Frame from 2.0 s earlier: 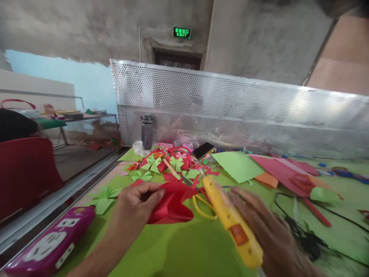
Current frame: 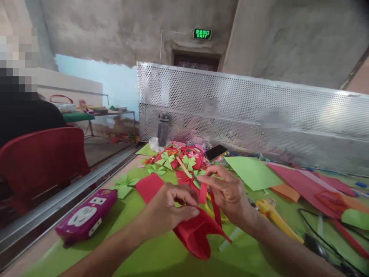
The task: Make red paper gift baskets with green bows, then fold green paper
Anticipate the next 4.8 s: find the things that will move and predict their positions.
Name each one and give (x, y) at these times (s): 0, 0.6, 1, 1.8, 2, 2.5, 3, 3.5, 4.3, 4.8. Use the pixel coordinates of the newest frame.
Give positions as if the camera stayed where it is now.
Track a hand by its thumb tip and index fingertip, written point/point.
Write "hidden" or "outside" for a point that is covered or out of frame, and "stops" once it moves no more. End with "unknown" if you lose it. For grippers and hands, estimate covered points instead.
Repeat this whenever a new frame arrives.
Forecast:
red paper basket: (196, 232) (198, 233) (195, 225) (192, 218) (193, 220) (191, 213) (193, 215) (191, 217) (189, 213) (191, 214)
red paper handle strip: (204, 189) (203, 195) (200, 187) (194, 187) (194, 186) (200, 189) (199, 190) (199, 189) (195, 189) (195, 188)
left hand: (201, 212)/(199, 216) (200, 210)/(200, 216) (197, 205)/(197, 214) (189, 205)/(194, 214) (190, 205)/(194, 216) (185, 202)/(190, 208) (184, 203)/(191, 210) (190, 202)/(196, 206) (187, 200)/(197, 205) (190, 197)/(194, 209)
right hand: (213, 181)/(196, 181) (210, 184)/(195, 185) (205, 180)/(202, 184) (197, 192)/(197, 201) (197, 197)/(199, 205) (203, 198)/(205, 202) (201, 198)/(202, 204) (202, 196)/(202, 202) (197, 198)/(195, 202) (201, 194)/(200, 205)

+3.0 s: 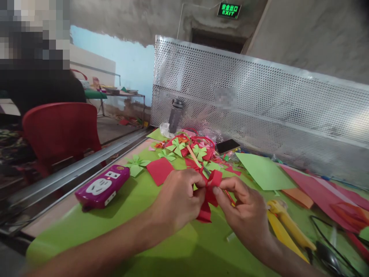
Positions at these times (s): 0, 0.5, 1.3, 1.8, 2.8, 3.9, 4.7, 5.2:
red paper basket: (206, 203) (205, 204) (202, 200) (204, 201) (212, 196) (213, 197) (214, 179) (208, 165)
red paper handle strip: (215, 179) (214, 179) (210, 178) (211, 177) (211, 172) (212, 173) (205, 149) (197, 141)
left hand: (198, 190)/(204, 198) (204, 190)/(210, 195) (201, 187)/(210, 194) (204, 185)/(208, 198) (210, 181)/(216, 190) (211, 182)/(223, 188) (209, 163)/(207, 165) (203, 151)/(196, 148)
right hand: (216, 188)/(217, 194) (218, 186)/(218, 192) (211, 187)/(209, 190) (216, 184)/(215, 195) (223, 181)/(217, 189) (223, 182)/(223, 195) (236, 162)/(229, 162) (226, 185)/(235, 158)

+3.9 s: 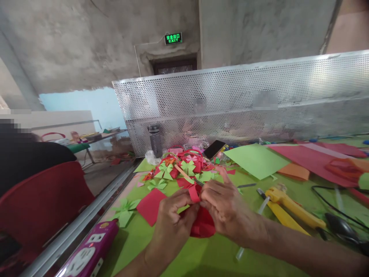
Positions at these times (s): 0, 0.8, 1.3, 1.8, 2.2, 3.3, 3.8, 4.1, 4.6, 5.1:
red paper basket: (202, 220) (196, 200) (187, 187) (192, 187) (194, 186) (195, 196) (197, 186) (197, 187) (194, 192) (195, 189)
red paper handle strip: (194, 193) (179, 172) (170, 167) (176, 167) (175, 168) (187, 167) (195, 160) (197, 161) (197, 170) (192, 160)
left hand: (197, 203)/(209, 205) (187, 184)/(188, 186) (177, 175)/(172, 173) (173, 176)/(170, 174) (187, 183)/(185, 171) (190, 184)/(184, 178) (187, 187)/(173, 178) (194, 192)/(187, 188) (196, 193)/(190, 195) (184, 181)/(177, 186)
right hand: (208, 198)/(211, 214) (209, 174)/(205, 176) (203, 205)/(208, 171) (204, 185)/(211, 191) (205, 181)/(213, 178) (202, 192)/(200, 173) (208, 185)/(209, 170) (207, 189)/(208, 171) (207, 204)/(204, 177) (202, 192)/(203, 168)

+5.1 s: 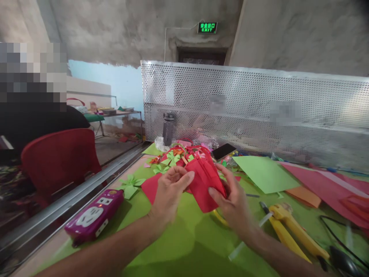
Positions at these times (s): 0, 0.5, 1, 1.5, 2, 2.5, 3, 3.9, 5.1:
red paper basket: (204, 183) (204, 197) (209, 212) (202, 212) (197, 206) (205, 191) (202, 191) (207, 204) (207, 207)
red paper handle strip: (206, 155) (196, 165) (199, 178) (196, 181) (193, 179) (199, 166) (197, 165) (196, 177) (199, 182)
left hand: (197, 173)/(188, 176) (197, 178)/(187, 171) (208, 189)/(206, 185) (210, 192)/(207, 189) (206, 186)/(204, 185) (197, 171)/(192, 170) (197, 173)/(196, 171) (206, 192)/(207, 195) (208, 195)/(211, 186)
right hand: (210, 187)/(214, 166) (211, 195)/(203, 177) (210, 185)/(205, 182) (211, 201)/(201, 191) (210, 205)/(198, 189) (224, 179)/(220, 182) (211, 190)/(209, 179) (210, 192)/(212, 200) (213, 190)/(211, 199)

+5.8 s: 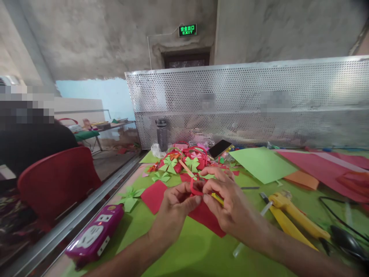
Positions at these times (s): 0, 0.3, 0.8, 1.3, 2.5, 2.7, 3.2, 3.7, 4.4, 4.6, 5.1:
red paper basket: (203, 212) (201, 206) (199, 187) (193, 189) (200, 188) (201, 189) (201, 191) (203, 196) (202, 194) (202, 194) (200, 192)
red paper handle strip: (194, 189) (192, 185) (199, 170) (186, 179) (191, 170) (192, 173) (193, 176) (189, 181) stops
left hand: (205, 198)/(205, 192) (200, 194)/(201, 185) (180, 171)/(177, 163) (199, 194)/(208, 199) (188, 182)/(193, 184) (190, 184)/(194, 187) (190, 184)/(195, 187) (197, 193)/(203, 200) (201, 197)/(206, 208) (199, 195)/(204, 206) (202, 197)/(203, 203)
right hand: (208, 196)/(208, 203) (211, 194)/(209, 201) (218, 186)/(212, 192) (209, 193)/(204, 195) (213, 192)/(206, 176) (212, 189)/(208, 184) (213, 188)/(211, 196) (215, 194)/(212, 203) (217, 196)/(209, 207) (218, 196)/(208, 204) (220, 193)/(208, 202)

